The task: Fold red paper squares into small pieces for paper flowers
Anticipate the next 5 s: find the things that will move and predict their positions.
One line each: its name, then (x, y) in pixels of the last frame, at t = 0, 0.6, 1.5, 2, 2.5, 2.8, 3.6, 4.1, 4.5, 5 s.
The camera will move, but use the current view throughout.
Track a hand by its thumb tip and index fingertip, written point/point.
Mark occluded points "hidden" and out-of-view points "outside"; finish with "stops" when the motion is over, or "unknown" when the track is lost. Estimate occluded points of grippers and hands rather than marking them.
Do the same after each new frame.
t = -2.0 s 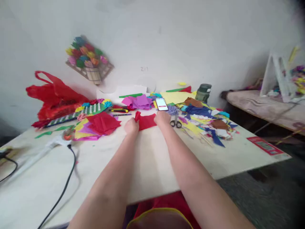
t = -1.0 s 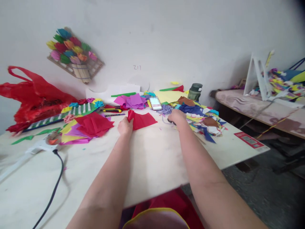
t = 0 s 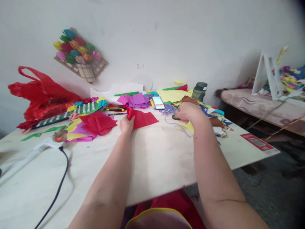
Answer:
red crepe paper sheet: (142, 118) (133, 117) (129, 114) stops
black-handled scissors: (176, 116) (146, 120) (142, 125) (140, 124) (140, 123) stops
left hand: (134, 117)/(131, 118) (130, 115)/(127, 117) (126, 113)/(124, 114) stops
right hand: (176, 117)/(179, 115) (142, 119)/(144, 122) (142, 120)/(140, 130) (140, 120)/(138, 128) (140, 118)/(138, 127) (139, 119)/(137, 127) (139, 120)/(137, 126) (138, 121)/(137, 127) (138, 118)/(136, 126) (137, 118)/(135, 125)

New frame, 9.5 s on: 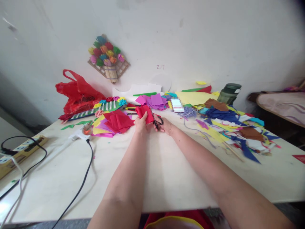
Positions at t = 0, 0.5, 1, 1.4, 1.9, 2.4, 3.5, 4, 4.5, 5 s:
right hand: (154, 116)/(154, 125) (155, 115)/(154, 123) (153, 116)/(154, 123) (151, 119)/(153, 122) (152, 121)/(153, 122) (152, 121)/(153, 121) (153, 116)/(154, 122) stops

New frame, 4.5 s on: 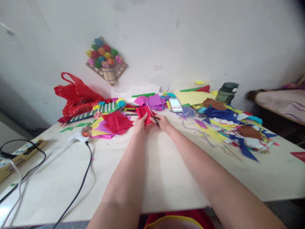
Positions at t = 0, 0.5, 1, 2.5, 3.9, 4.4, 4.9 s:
red crepe paper sheet: (145, 114) (145, 114) (145, 114) (146, 115) (135, 113) (143, 113) (149, 116)
black-handled scissors: (153, 117) (154, 116) (154, 117) (157, 116) (153, 121) (185, 107) (196, 112)
small red paper offcut: hidden hidden hidden hidden (147, 122) (178, 108) (197, 111)
left hand: (148, 113)/(147, 116) (148, 113)/(147, 114) (148, 113)/(147, 116) (149, 114)/(149, 115) (138, 111)/(138, 111) (146, 112)/(147, 112) (152, 114)/(151, 114)
right hand: (150, 118)/(151, 121) (151, 117)/(153, 121) (151, 117)/(151, 120) (153, 114)/(154, 119) (152, 123)/(155, 118) (184, 112)/(186, 108) (198, 117)/(201, 114)

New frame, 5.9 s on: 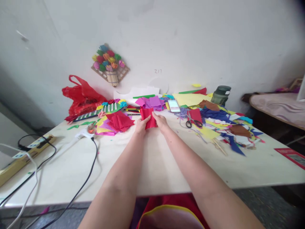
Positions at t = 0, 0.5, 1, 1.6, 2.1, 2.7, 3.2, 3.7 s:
red crepe paper sheet: (148, 118) (146, 121) (146, 122) (149, 124) (148, 125) (149, 128) (144, 128) (140, 124)
left hand: (151, 116)/(150, 115) (142, 120)/(141, 121) (141, 122)/(140, 125) (142, 124)/(141, 125) (140, 124)/(139, 117) (139, 122)/(139, 121) (134, 121)/(134, 120) (130, 122)/(128, 118)
right hand: (152, 113)/(152, 119) (156, 120)/(156, 123) (156, 120)/(157, 122) (156, 121)/(157, 124) (156, 120)/(157, 123) (156, 121)/(155, 119) (151, 126)/(149, 124) (145, 129)/(144, 122)

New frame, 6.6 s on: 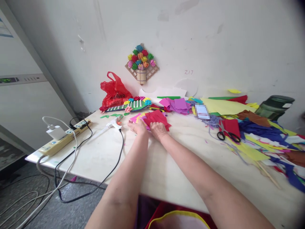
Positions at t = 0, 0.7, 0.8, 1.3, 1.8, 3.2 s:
red crepe paper sheet: (156, 120) (154, 120) (154, 119) (155, 119) (153, 118) (173, 129)
right hand: (153, 126)/(152, 126) (158, 130)/(162, 123) (157, 129)/(161, 122) (164, 119)/(164, 116) (159, 117)/(160, 117) (182, 123)/(182, 124)

